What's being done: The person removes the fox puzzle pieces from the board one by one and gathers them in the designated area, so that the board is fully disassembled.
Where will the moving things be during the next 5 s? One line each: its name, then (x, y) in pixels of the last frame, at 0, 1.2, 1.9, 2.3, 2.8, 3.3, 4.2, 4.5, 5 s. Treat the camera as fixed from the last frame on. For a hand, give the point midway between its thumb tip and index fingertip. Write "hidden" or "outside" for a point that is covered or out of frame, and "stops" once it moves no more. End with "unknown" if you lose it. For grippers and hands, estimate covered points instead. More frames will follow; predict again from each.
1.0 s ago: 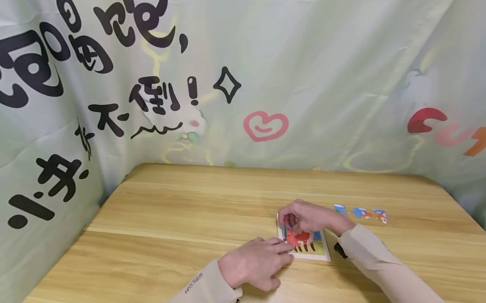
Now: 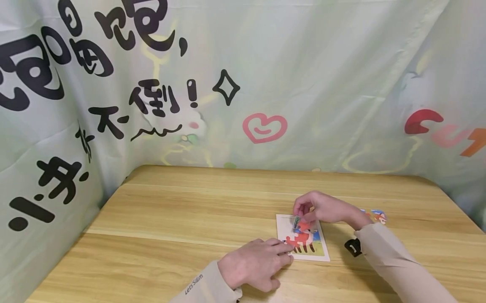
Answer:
red and dark green fox tail puzzle piece: (301, 225) (339, 226) (345, 228) stops
right hand: (304, 222) (341, 222) (344, 226) (343, 222) (325, 222) (308, 227) (304, 238) stops

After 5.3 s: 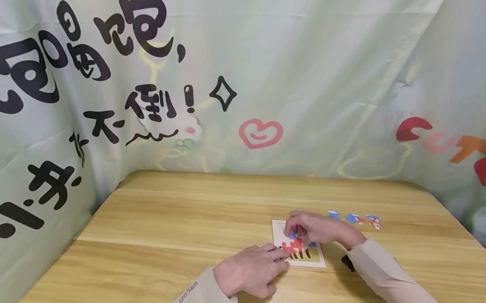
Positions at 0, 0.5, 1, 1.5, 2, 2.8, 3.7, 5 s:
red and blue fox body puzzle piece: (296, 240) (295, 240) (300, 236) (305, 232) (302, 234) (318, 223) (349, 229) (364, 239)
right hand: (299, 244) (301, 243) (303, 242) (313, 235) (307, 238) (327, 222) (355, 224) (363, 231)

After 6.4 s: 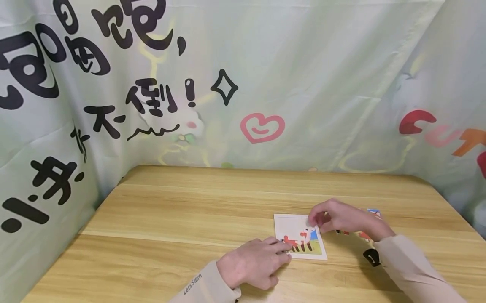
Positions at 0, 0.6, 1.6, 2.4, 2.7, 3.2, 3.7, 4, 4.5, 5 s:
white and blue fox chest puzzle piece: (309, 235) (309, 235) (310, 234) (312, 232) (314, 230) (321, 227) (338, 227) (346, 226) (367, 228) (385, 232)
right hand: (318, 230) (313, 235) (314, 237) (319, 234) (320, 232) (324, 226) (338, 224) (347, 223) (366, 223) (383, 228)

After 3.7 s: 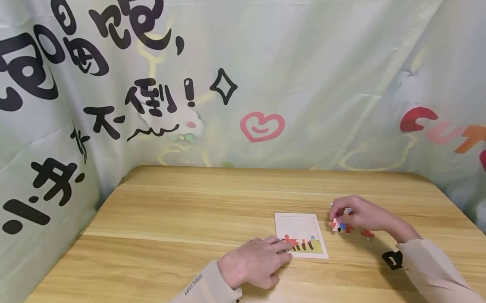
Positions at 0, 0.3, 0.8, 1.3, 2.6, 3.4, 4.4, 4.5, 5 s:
white and blue fox chest puzzle piece: (339, 226) (346, 225) (367, 226) (386, 231) stops
right hand: (338, 223) (347, 222) (367, 222) (384, 227) (373, 220) (318, 224) (295, 238) stops

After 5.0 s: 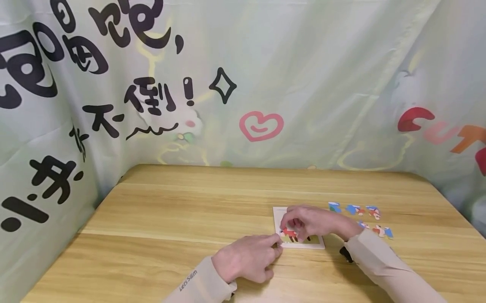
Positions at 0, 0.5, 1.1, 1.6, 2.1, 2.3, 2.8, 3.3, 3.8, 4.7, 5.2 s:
red and yellow-green corner puzzle piece: (287, 235) (290, 232) (289, 230) (293, 227) (306, 227) (313, 229) (335, 231) (349, 240) stops
left hand: (281, 264) (279, 266) (280, 265) (280, 264) (279, 265) (279, 264) (282, 260) (283, 261) (284, 246) (283, 231) (283, 230)
right hand: (296, 239) (300, 238) (295, 233) (297, 225) (310, 225) (316, 226) (339, 227) (354, 236) (355, 239) (334, 225) (319, 223)

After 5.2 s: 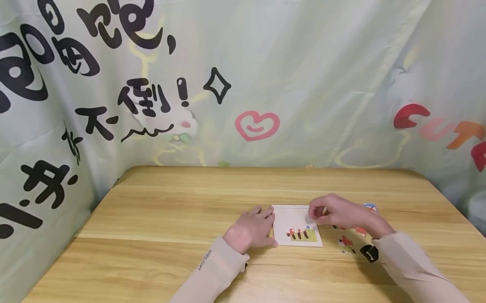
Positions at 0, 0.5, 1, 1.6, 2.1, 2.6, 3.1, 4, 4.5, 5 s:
fox legs puzzle piece: (295, 235) (295, 235) (295, 235) (295, 235) (294, 235) (294, 234) (297, 232) (301, 233) (307, 229) (319, 228)
right hand: (317, 223) (304, 227) (298, 232) (298, 235) (305, 238) (299, 235) (306, 235) (310, 234) (309, 227) (322, 226)

